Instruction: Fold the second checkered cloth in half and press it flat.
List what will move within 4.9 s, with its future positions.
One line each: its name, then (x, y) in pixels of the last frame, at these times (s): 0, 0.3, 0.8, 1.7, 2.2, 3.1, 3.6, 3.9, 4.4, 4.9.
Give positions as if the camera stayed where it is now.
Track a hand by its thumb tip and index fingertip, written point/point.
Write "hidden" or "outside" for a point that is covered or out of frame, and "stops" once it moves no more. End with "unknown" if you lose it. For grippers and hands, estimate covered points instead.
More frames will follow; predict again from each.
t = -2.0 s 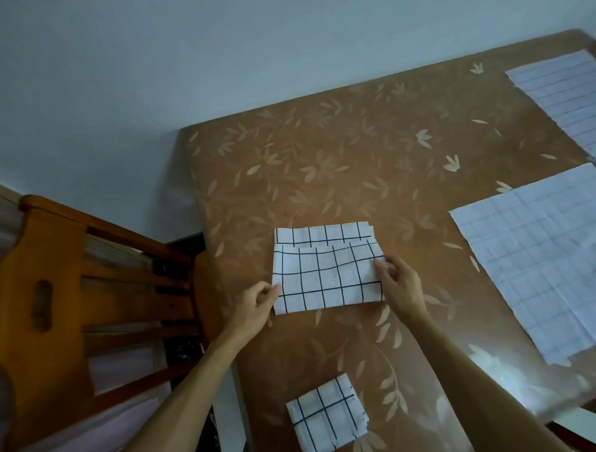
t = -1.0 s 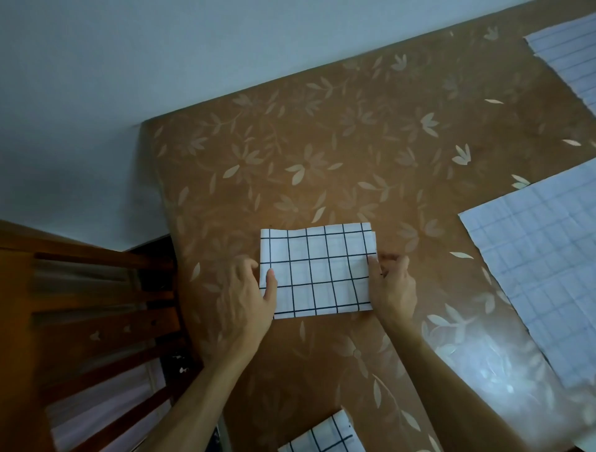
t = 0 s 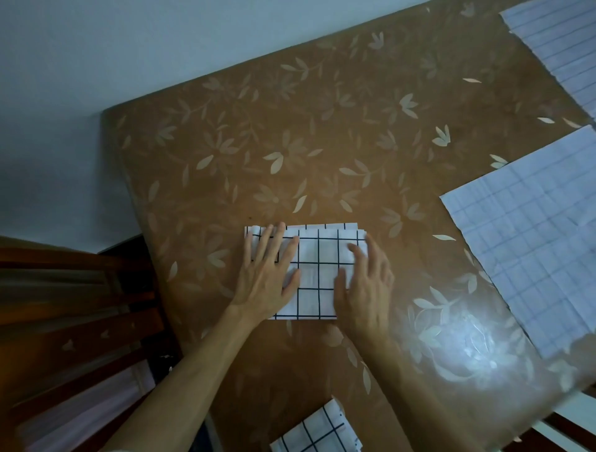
white black-checkered cloth: (307, 271) (307, 271) (307, 271) (381, 296) (363, 335) (332, 343) (328, 329) (324, 325) stops
left hand: (298, 269)/(291, 238) (294, 265)/(281, 231) (271, 271)/(253, 234) (357, 294)/(357, 301) (311, 296)/(316, 291) (277, 303)/(291, 314) (288, 320)/(294, 295) (294, 338)/(314, 301) (307, 336)/(307, 300) (312, 346)/(309, 304)
right hand: (344, 270)/(354, 246) (299, 259)/(302, 232) (323, 258)/(343, 227) (416, 310)/(414, 278) (394, 329)/(383, 318) (390, 313)/(374, 327) (358, 310)/(358, 282) (362, 312)/(365, 281) (316, 334)/(317, 299) (341, 325)/(351, 285)

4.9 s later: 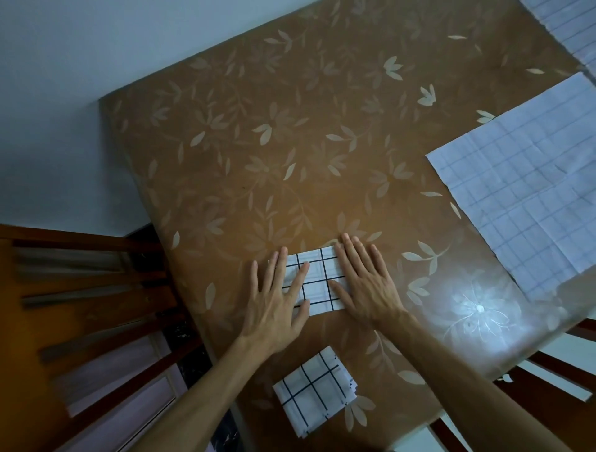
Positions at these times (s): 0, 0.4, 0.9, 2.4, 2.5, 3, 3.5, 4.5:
white black-checkered cloth: (315, 281) (321, 292) (350, 275) (344, 299) (345, 297) (338, 301) (354, 302) (395, 336)
left hand: (307, 300)/(303, 263) (323, 267)/(319, 259) (337, 272)/(336, 256) (328, 302)/(322, 274) (324, 305)/(331, 284) (331, 315)/(328, 284) (336, 314)/(336, 297) (406, 359)/(396, 331)
right hand: (333, 279)/(341, 243) (334, 277)/(342, 233) (370, 280)/(367, 267) (370, 280)/(368, 269) (377, 284)/(374, 268) (347, 297)/(351, 265) (373, 297)/(376, 264) (426, 340)/(417, 302)

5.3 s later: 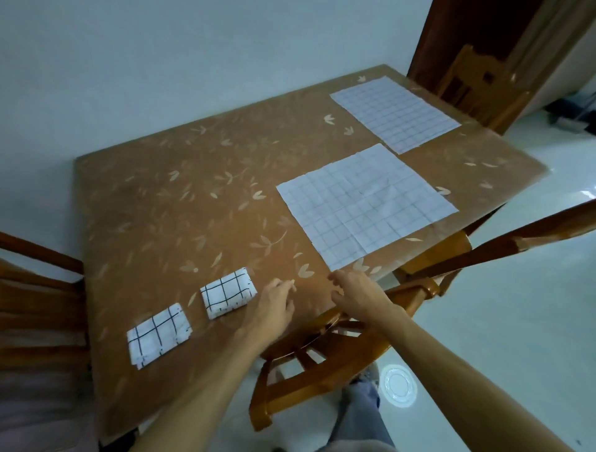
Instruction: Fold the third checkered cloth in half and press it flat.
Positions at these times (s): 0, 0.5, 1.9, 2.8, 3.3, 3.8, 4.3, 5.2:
white black-checkered cloth: (363, 203) (363, 203) (347, 221) (352, 233) stops
left hand: (291, 296)/(296, 286) (344, 265)/(346, 249) (315, 230)/(311, 236) (333, 238)/(328, 218) (338, 238)/(326, 231) (359, 240)/(346, 223) (358, 242)/(343, 220) (367, 243)/(361, 228)
right hand: (333, 286)/(327, 273) (389, 250)/(370, 243) (389, 236)/(391, 233) (397, 219)/(396, 227) (377, 231)/(375, 214) (361, 236)/(363, 218) (371, 229)/(374, 212) (415, 252)/(399, 237)

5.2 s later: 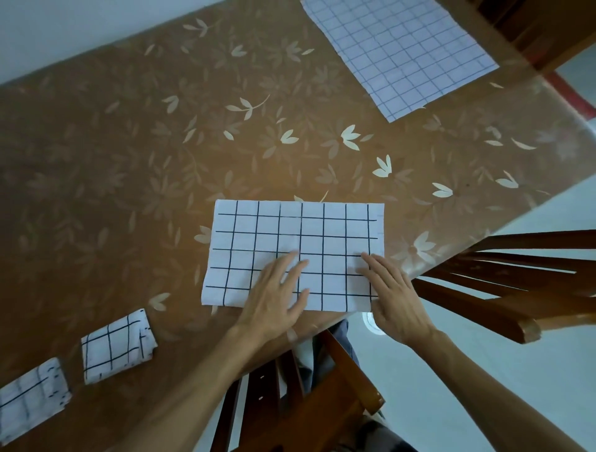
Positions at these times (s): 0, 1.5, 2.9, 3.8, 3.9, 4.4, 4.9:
white black-checkered cloth: (295, 255) (253, 296) (240, 294) (233, 299) (233, 299) (230, 297) (244, 332)
left hand: (306, 289)/(305, 261) (219, 319)/(220, 311) (235, 315)/(218, 293) (269, 323)/(266, 318) (260, 325)/(264, 321) (179, 290)/(188, 298) (191, 331)/(186, 311)
right hand: (376, 299)/(359, 271) (292, 285)/(286, 285) (235, 307)/(217, 285) (273, 266)/(269, 246) (280, 265)/(276, 248) (271, 289)/(266, 260) (277, 294)/(264, 283)

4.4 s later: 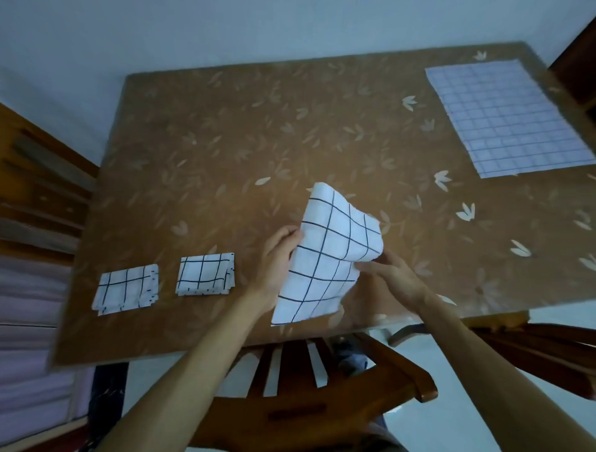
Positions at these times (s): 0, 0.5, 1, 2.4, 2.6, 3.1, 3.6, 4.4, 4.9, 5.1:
white black-checkered cloth: (328, 256) (328, 289) (330, 289) (328, 262) (330, 263) (334, 282) (323, 284) (316, 286) (300, 272) (296, 268)
left hand: (303, 230)/(307, 240) (290, 271)/(289, 256) (277, 264)/(293, 269) (317, 261)/(315, 253) (312, 264)/(313, 255) (304, 266)/(311, 260) (302, 277)/(304, 267) (297, 295)/(297, 281) (282, 289)/(276, 273) (291, 289)/(288, 261)
right hand: (357, 267)/(356, 244) (363, 270)/(354, 258) (379, 275)/(364, 281) (342, 267)/(335, 264) (349, 261)/(345, 260) (360, 268)/(348, 265) (345, 274)/(340, 268) (327, 292)/(333, 261) (321, 293)/(316, 278) (305, 279)/(305, 258)

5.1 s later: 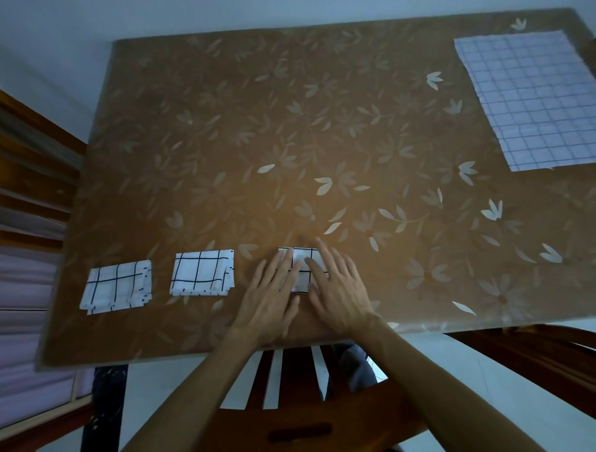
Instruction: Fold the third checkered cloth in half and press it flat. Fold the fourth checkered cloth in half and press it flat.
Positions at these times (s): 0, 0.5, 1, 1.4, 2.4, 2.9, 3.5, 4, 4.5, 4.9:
white black-checkered cloth: (540, 99) (540, 99) (540, 99) (540, 99) (540, 99) (540, 99) (540, 99) (561, 113) (590, 135) (572, 160)
left hand: (296, 293)/(293, 261) (303, 286)/(298, 262) (394, 280)/(395, 278) outside outside outside outside outside outside outside
right hand: (311, 284)/(312, 259) (326, 290)/(335, 257) (456, 292)/(450, 281) outside outside outside outside outside outside outside

